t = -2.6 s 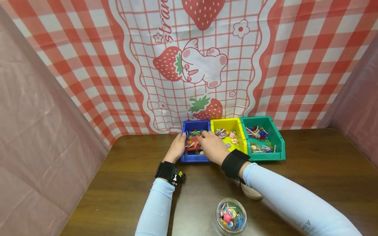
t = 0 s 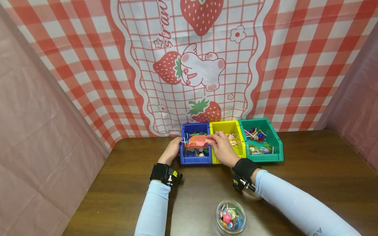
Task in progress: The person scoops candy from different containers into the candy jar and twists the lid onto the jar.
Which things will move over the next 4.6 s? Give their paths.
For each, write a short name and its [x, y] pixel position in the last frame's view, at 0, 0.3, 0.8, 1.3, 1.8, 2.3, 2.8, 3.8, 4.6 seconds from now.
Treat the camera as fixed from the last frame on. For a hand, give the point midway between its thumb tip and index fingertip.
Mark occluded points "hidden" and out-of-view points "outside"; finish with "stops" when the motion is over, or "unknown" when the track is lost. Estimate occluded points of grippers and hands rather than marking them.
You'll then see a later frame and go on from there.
pink plastic scoop: [198, 141] [200, 140] [202, 135] [208, 136] [223, 155] [242, 186] [244, 203] [246, 205] [236, 175]
right hand: [210, 139] [213, 139] [217, 136] [226, 137] [242, 153] [261, 182] [259, 197] [259, 201] [253, 172]

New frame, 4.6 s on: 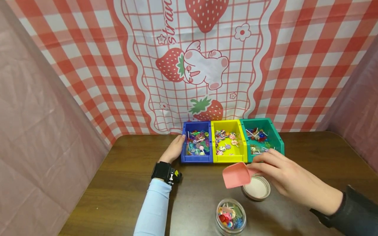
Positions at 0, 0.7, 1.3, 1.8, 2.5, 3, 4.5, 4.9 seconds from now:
pink plastic scoop: [238, 175] [205, 139] [199, 149] [196, 149] [192, 144] [194, 142] [200, 138] [203, 134]
right hand: [255, 173] [214, 137] [204, 140] [203, 144] [199, 146] [203, 143] [212, 135] [219, 133]

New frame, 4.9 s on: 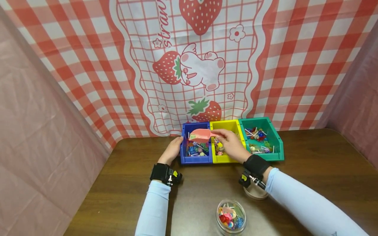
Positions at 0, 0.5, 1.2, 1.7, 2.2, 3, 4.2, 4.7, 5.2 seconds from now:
pink plastic scoop: [201, 135] [210, 135] [231, 156] [236, 176] [241, 194] [240, 193] [199, 132] hidden hidden
right hand: [217, 133] [229, 135] [245, 148] [246, 162] [245, 177] [246, 178] [204, 128] [202, 130] [201, 133]

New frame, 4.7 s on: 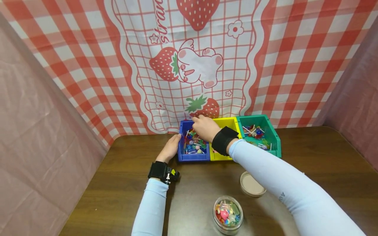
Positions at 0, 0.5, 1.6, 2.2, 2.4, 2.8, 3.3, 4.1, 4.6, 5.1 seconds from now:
right hand: [199, 127] [199, 131] [205, 132] [204, 132] [202, 132] [205, 132] [205, 134] [202, 134] [204, 134] [206, 134]

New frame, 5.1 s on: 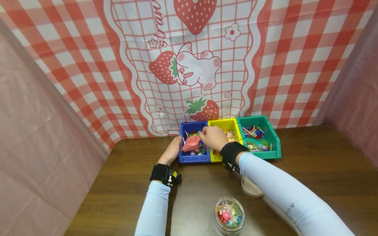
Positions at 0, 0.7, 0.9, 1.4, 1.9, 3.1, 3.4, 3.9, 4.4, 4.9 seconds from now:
pink plastic scoop: [192, 143] [193, 140] [195, 140] [197, 136] [208, 139] [241, 190] [241, 193] [241, 195] [242, 194] [242, 192]
right hand: [206, 135] [210, 134] [212, 134] [215, 133] [226, 136] [252, 171] [250, 174] [249, 176] [251, 176] [251, 180]

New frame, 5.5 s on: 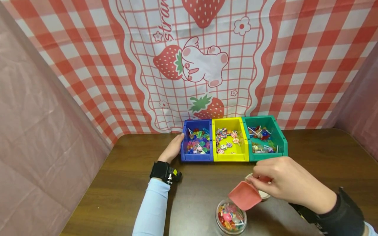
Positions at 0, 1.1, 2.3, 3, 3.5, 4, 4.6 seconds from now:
pink plastic scoop: [246, 195] [256, 135] [264, 146] stops
left hand: [188, 134] [188, 133] [188, 133] [187, 133] [184, 126] [213, 160] [235, 214]
right hand: [254, 185] [272, 141] [271, 168] [273, 161] [268, 157] [252, 180] [249, 189]

